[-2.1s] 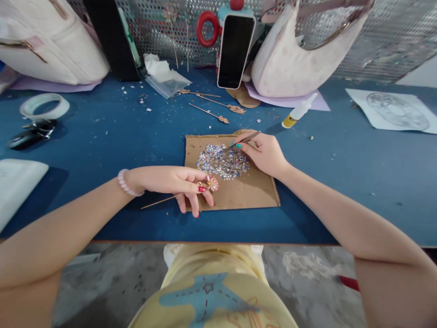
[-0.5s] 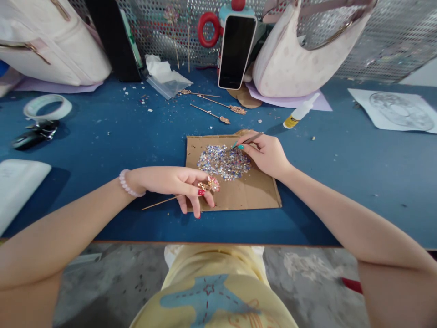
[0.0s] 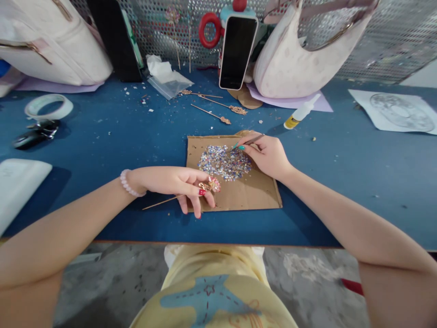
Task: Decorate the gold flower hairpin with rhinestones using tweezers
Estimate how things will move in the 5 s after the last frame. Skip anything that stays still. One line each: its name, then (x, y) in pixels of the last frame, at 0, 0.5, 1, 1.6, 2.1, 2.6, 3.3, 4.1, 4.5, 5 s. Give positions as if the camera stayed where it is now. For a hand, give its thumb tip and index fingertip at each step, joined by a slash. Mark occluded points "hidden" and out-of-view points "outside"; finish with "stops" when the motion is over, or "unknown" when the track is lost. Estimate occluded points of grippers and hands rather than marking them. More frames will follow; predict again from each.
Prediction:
metal tweezers: (248, 142) (248, 143) (252, 159) (242, 179) (242, 181) (241, 182) (240, 182) (257, 144) (250, 149) (250, 154)
right hand: (242, 145)/(235, 147) (243, 145)/(236, 146) (239, 161)/(232, 165) (229, 178)/(224, 185) (229, 179)/(223, 187) (230, 181)/(223, 188) (229, 181)/(222, 189) (250, 146)/(242, 151) (246, 149)/(239, 154) (243, 156)/(238, 159)

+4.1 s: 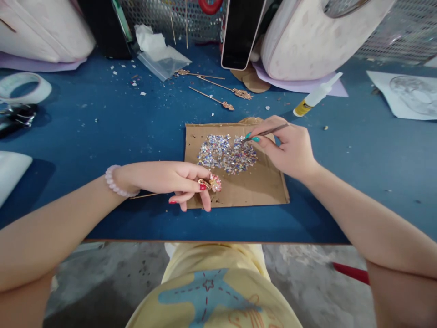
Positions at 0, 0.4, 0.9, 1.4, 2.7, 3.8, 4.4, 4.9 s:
metal tweezers: (265, 133) (256, 138) (256, 144) (260, 138) (258, 138) (255, 142) stops
right hand: (257, 135)/(247, 141) (251, 139)/(243, 145) (248, 146)/(243, 150) (253, 141)/(246, 144) (251, 141)/(244, 145) (250, 145)/(243, 148) stops

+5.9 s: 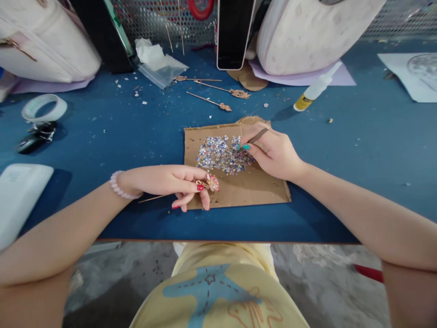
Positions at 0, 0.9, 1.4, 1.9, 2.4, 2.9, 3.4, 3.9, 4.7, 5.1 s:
gold flower hairpin: (209, 183) (210, 183) (211, 184) (211, 183) (211, 183) (211, 184) (211, 183) (211, 183) (192, 182) (190, 180)
metal tweezers: (253, 139) (247, 137) (247, 135) (247, 135) (244, 135) (246, 135) (246, 134) (250, 135) (242, 159) (238, 169)
left hand: (208, 190)/(215, 194) (206, 189)/(215, 193) (207, 189)/(215, 194) (208, 188)/(216, 194) (208, 192)/(217, 193) (208, 189)/(216, 194) (207, 188)/(215, 194) (207, 188)/(216, 191) (191, 191)/(194, 196) (190, 189)/(193, 192)
right hand: (246, 142)/(239, 147) (240, 141)/(232, 143) (239, 137)/(232, 139) (238, 138)/(231, 141) (236, 138)/(229, 141) (238, 137)/(230, 139) (238, 137)/(230, 139) (238, 138)/(232, 141) (231, 163)/(224, 171) (226, 172)/(222, 180)

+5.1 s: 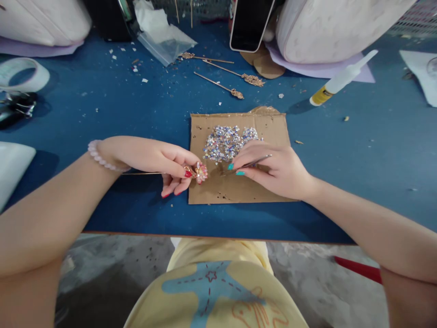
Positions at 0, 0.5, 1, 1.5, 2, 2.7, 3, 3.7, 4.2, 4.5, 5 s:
gold flower hairpin: (197, 172) (199, 166) (200, 165) (201, 165) (201, 165) (202, 165) (202, 166) (201, 176) (200, 182) stops
metal tweezers: (251, 164) (253, 165) (254, 158) (253, 157) (253, 156) (253, 160) (258, 157) (254, 167) (251, 168) (251, 170) (250, 172)
left hand: (197, 182)/(199, 185) (196, 177)/(201, 178) (197, 175)/(202, 177) (198, 176)/(203, 177) (197, 173)/(203, 177) (196, 174)/(204, 176) (198, 176)/(206, 178) (197, 189)/(196, 190) (197, 194)/(198, 196) (197, 192)/(199, 195) (199, 189)/(200, 194)
right hand: (238, 167)/(233, 175) (241, 169)/(236, 177) (241, 160)/(237, 169) (241, 159)/(235, 167) (241, 158)/(235, 165) (241, 159)/(237, 168) (243, 158)/(238, 168) (239, 168)/(233, 178) (237, 170)/(232, 178) stops

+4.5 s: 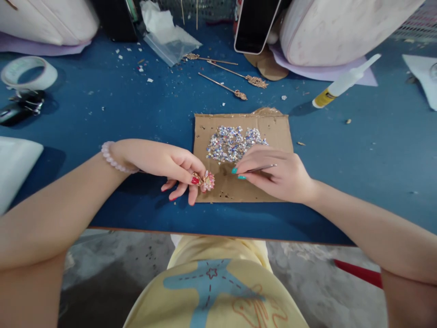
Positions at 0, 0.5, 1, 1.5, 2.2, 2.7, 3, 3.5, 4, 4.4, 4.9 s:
gold flower hairpin: (204, 181) (205, 181) (206, 179) (209, 186) (210, 188) (210, 188) (210, 188) (210, 188) (210, 188) (210, 190) (209, 192)
metal tweezers: (254, 169) (253, 172) (260, 168) (257, 176) (253, 184) (253, 185) (253, 185) (252, 185) (257, 179) (261, 174) (260, 172)
left hand: (201, 190)/(202, 194) (202, 187)/(203, 193) (200, 186)/(204, 191) (200, 193)/(207, 199) (199, 197)/(201, 203) (199, 198)/(203, 202) (200, 198)/(202, 203) (200, 196)/(203, 202) (200, 196)/(205, 202) (203, 191)/(201, 200) (204, 193)/(201, 203)
right hand: (240, 172)/(236, 178) (240, 172)/(236, 179) (243, 168)/(240, 177) (237, 175)/(234, 185) (232, 183)/(229, 191) (232, 185)/(229, 191) (233, 185)/(231, 190) (232, 185)/(229, 191) (236, 180)/(233, 186) (241, 175)/(237, 181) (239, 175)/(236, 178)

